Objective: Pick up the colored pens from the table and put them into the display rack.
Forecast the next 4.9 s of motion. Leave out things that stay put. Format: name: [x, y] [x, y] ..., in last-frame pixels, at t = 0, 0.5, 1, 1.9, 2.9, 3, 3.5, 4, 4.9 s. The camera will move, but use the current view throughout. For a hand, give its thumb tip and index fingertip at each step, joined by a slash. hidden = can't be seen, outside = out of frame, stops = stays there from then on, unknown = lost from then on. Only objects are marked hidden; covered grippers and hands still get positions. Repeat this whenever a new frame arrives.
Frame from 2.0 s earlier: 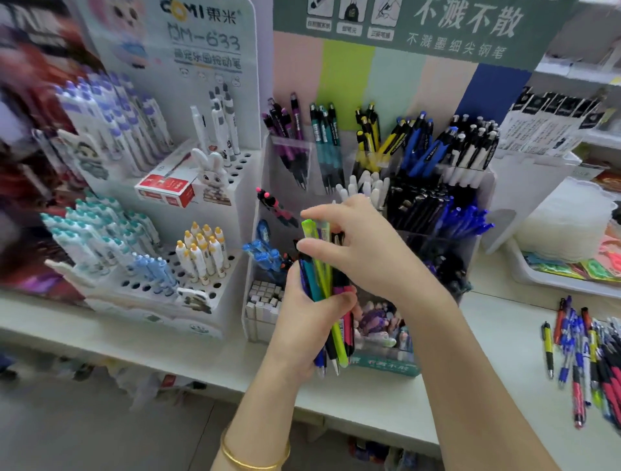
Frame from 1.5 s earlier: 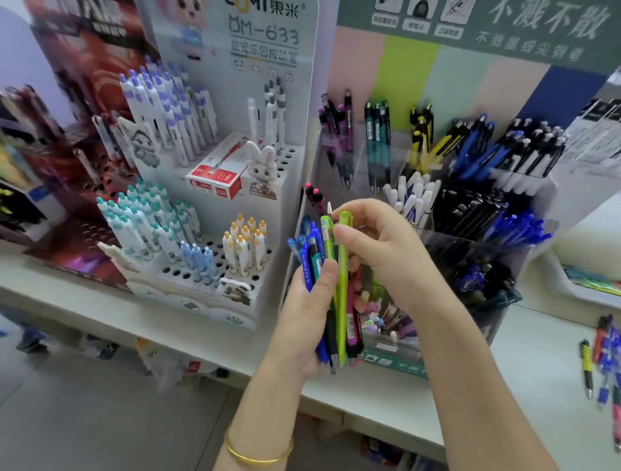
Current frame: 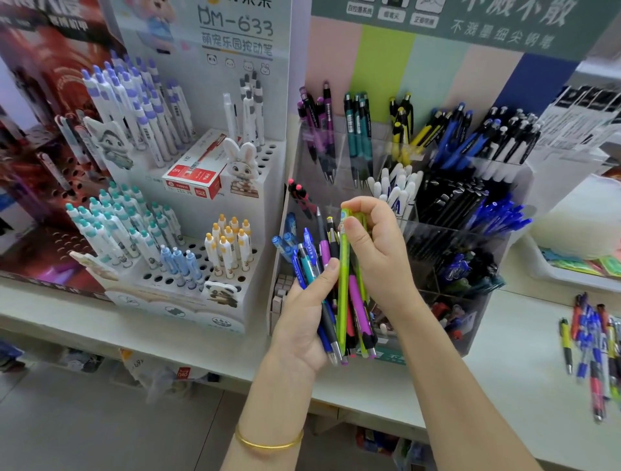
bunch of assorted pens: [327, 289] [323, 279] [311, 268] [318, 269] [310, 284] [300, 279] [270, 266] [259, 261] [285, 272]
lime green pens: [347, 277] [356, 269] [414, 230] [376, 255] stops
purple and black pens: [355, 299] [338, 276] [317, 258] [332, 257] [380, 205] [380, 229] [359, 292] [364, 294] [381, 270]
clear blue pens: [308, 277] [304, 266] [287, 252] [296, 254] [296, 259] [282, 259] [253, 261] [239, 261] [266, 254]
yellow and black pens: hidden hidden hidden hidden hidden [304, 239] [260, 239] [239, 235] [279, 244]
teal and black pen: [314, 282] [312, 273] [293, 269] [305, 274] [302, 276] [289, 274] [253, 266] [249, 268] [270, 269]
pink and black pen: hidden hidden [323, 283] [337, 293] [324, 309] [316, 296] [283, 275] [274, 269] [298, 290]
left hand: [343, 262]/[346, 257] [345, 260]/[334, 245] [323, 252]/[313, 237] [337, 257]/[325, 234] [348, 270]/[336, 259] [328, 257]/[327, 257] [279, 239]/[279, 224] [254, 230]/[259, 226] [301, 245]/[295, 227]
right hand: [346, 218]/[341, 206] [354, 214]/[346, 197] [443, 183]/[449, 169] [328, 284]/[330, 253] [385, 164]/[373, 177] [378, 177]/[371, 194] [319, 276]/[326, 285] [322, 294]/[314, 283] [355, 257]/[367, 273]

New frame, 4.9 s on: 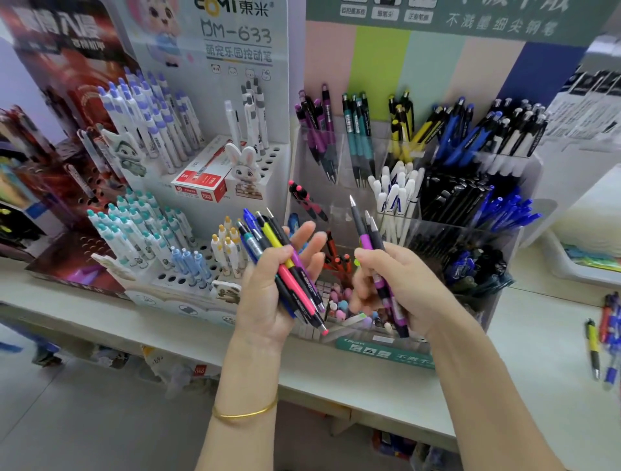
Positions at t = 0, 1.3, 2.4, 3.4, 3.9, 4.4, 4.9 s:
bunch of assorted pens: [282, 270] [284, 258] [278, 245] [284, 226] [291, 195] [285, 164] [288, 161]
purple and black pens: [378, 267] [352, 267] [324, 248] [378, 165] [367, 84] [347, 62] [313, 80]
clear blue pens: [264, 253] [268, 246] [263, 233] [270, 221] [281, 187] [275, 153] [279, 150]
yellow and black pens: [277, 243] [282, 233] [268, 221] [266, 199] [286, 162] [282, 132] [289, 129]
teal and black pen: [268, 267] [273, 255] [269, 240] [268, 226] [277, 187] [274, 158] [277, 153]
pink and black pen: [296, 287] [303, 277] [300, 270] [310, 239] [310, 216] [302, 192] [302, 186]
left hand: [297, 244]/[292, 226] [301, 234]/[305, 224] [307, 225]/[291, 201] [303, 195]/[292, 190] [314, 164]/[305, 159] [310, 139]/[302, 133] [313, 130]/[308, 127]
right hand: [352, 254]/[364, 271] [332, 244]/[326, 250] [335, 276]/[326, 258] [374, 156]/[374, 154] [363, 67]/[365, 70] [338, 63]/[343, 56] [290, 66]/[322, 76]

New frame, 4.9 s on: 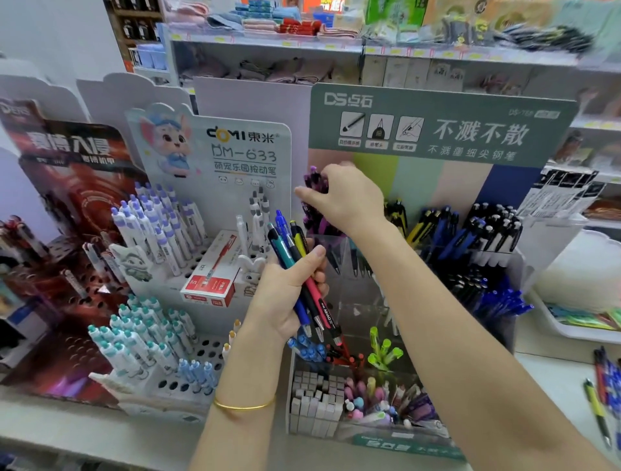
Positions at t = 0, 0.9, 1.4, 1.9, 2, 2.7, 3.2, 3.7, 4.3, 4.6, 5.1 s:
bunch of assorted pens: [303, 277] [339, 320] [375, 416] [378, 443] [387, 449] [465, 432] [459, 395] [468, 391] [464, 388] [460, 385] [455, 378]
purple and black pens: [316, 194] [323, 223] stops
clear blue pens: [294, 267] [335, 292] [382, 384] [403, 389] [423, 397] [527, 391] [594, 315] [553, 294] [542, 302] [520, 305] [520, 305]
yellow and black pens: [302, 248] [362, 311] [426, 448] outside outside outside [538, 404] [548, 396] [543, 395] [537, 393] [522, 382]
teal and black pen: [292, 270] [321, 309] [359, 392] [364, 417] [377, 417] [459, 406] [444, 372] [451, 365] [446, 364] [442, 362] [435, 355]
pink and black pen: [318, 301] [353, 350] [386, 460] outside outside outside [461, 424] [469, 419] [469, 422] [465, 416] [458, 404]
left hand: [325, 249]/[318, 243] [362, 304]/[368, 279] [405, 404]/[410, 374] [410, 446]/[419, 427] [422, 459]/[433, 437] [503, 456]/[519, 432] [495, 395]/[495, 371] [500, 379]/[498, 366] [494, 375]/[497, 359] [485, 366]/[495, 356] [475, 358]/[487, 348]
right hand: [296, 186]/[324, 191] [344, 265]/[350, 278] [361, 328]/[358, 330] [370, 338]/[366, 349] [379, 375]/[377, 381] [484, 356]/[479, 368] [567, 283]/[572, 293] [527, 271]/[536, 291] [499, 283]/[548, 250] [496, 280]/[507, 248] [499, 282]/[513, 255]

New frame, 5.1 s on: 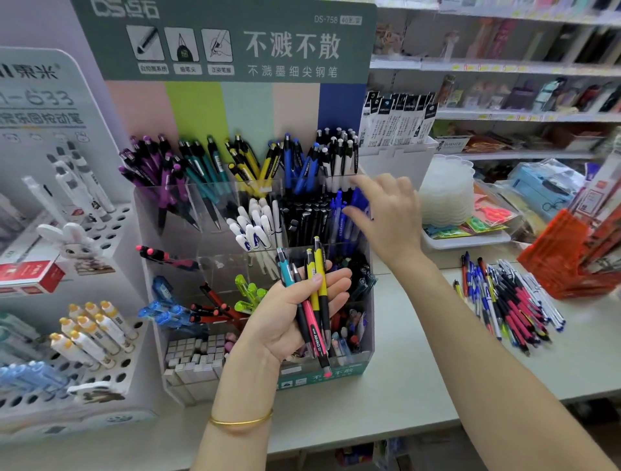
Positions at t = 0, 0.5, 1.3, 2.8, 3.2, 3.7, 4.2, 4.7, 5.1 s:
bunch of assorted pens: [309, 301] [307, 297] [280, 315] [213, 235] hidden hidden hidden hidden hidden
yellow and black pens: [317, 279] [317, 274] [297, 279] [242, 162] stops
teal and black pen: [289, 285] [288, 280] [264, 295] [209, 216] [222, 198] [189, 193] [224, 190] [184, 203] [192, 185]
pink and black pen: [312, 323] [313, 320] [284, 341] [216, 250] [194, 239] [174, 195] [202, 186] [169, 212] hidden
left hand: [324, 277]/[336, 265] [323, 271]/[337, 261] [306, 286]/[324, 277] [217, 231]/[227, 205] [193, 218]/[203, 205] [152, 202]/[162, 211] [125, 225]/[123, 215] [102, 244]/[95, 229] [137, 244]/[131, 228]
right hand: [349, 204]/[356, 176] [350, 215]/[341, 181] [284, 246]/[283, 232] [244, 130]/[259, 124] [195, 172]/[209, 182] [174, 189]/[164, 182] [208, 150]/[208, 155] [155, 186]/[159, 188] [166, 168]/[182, 163]

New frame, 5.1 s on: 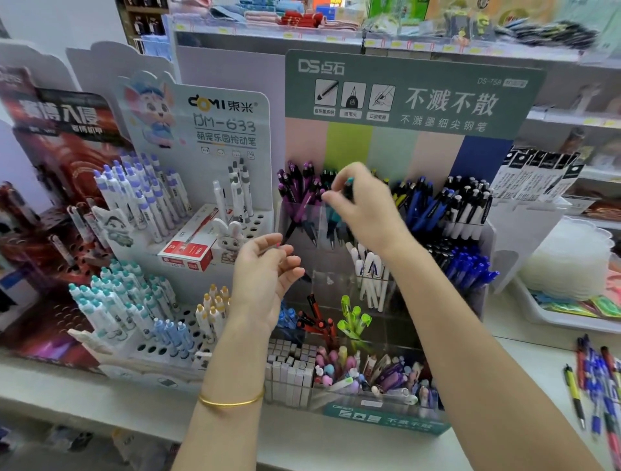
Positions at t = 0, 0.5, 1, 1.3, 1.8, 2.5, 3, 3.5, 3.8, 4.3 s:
teal and black pen: [338, 209] [347, 184] [335, 195] [335, 195] hidden hidden hidden hidden hidden hidden
left hand: [281, 249]/[282, 235] [312, 253]/[314, 240] [342, 261]/[346, 247] [505, 343]/[517, 334] [620, 413]/[580, 378] outside/[620, 397] outside/[611, 370] outside/[616, 384] outside/[619, 384] outside/[610, 379]
right hand: [321, 191]/[332, 189] [341, 173]/[354, 163] [376, 193]/[369, 177] [525, 304]/[518, 297] outside outside outside outside outside outside

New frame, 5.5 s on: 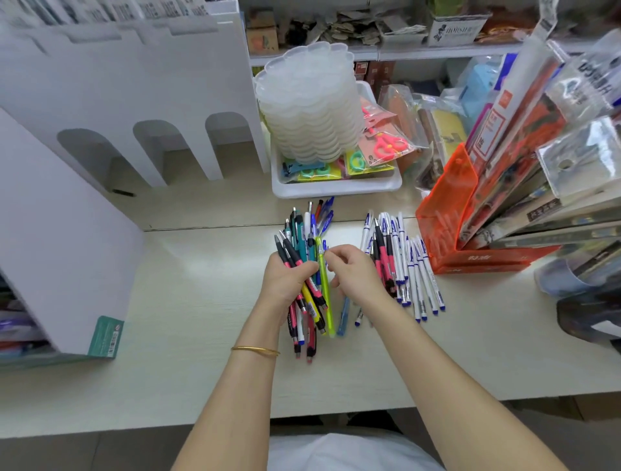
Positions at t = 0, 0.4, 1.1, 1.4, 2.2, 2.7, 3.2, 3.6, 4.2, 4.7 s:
bunch of pink, teal and white pens: [303, 282] [302, 287] [292, 285] [277, 293] [243, 217] [240, 198] [260, 226] [240, 230] [248, 252] [250, 255]
slim red pen: [318, 212] [318, 212] [314, 219] [321, 224] [319, 258] stops
clear blue pen: hidden hidden hidden [298, 262] [272, 219] [316, 210] [310, 209] stops
left hand: [317, 265]/[312, 256] [319, 275]/[307, 260] [308, 273]/[302, 257] [293, 283]/[289, 266] [248, 223]/[217, 203] [246, 213]/[213, 186] [262, 241]/[236, 216] [242, 242]/[229, 222] [245, 270]/[224, 240] [242, 260]/[230, 242]
right hand: [328, 250]/[324, 250] [318, 261]/[320, 256] [318, 226]/[311, 233] [318, 212]/[312, 218] [276, 243]/[237, 263] [287, 215]/[250, 214] [260, 238]/[242, 241] [183, 261]/[230, 183] [195, 273]/[213, 225] [197, 248]/[213, 229]

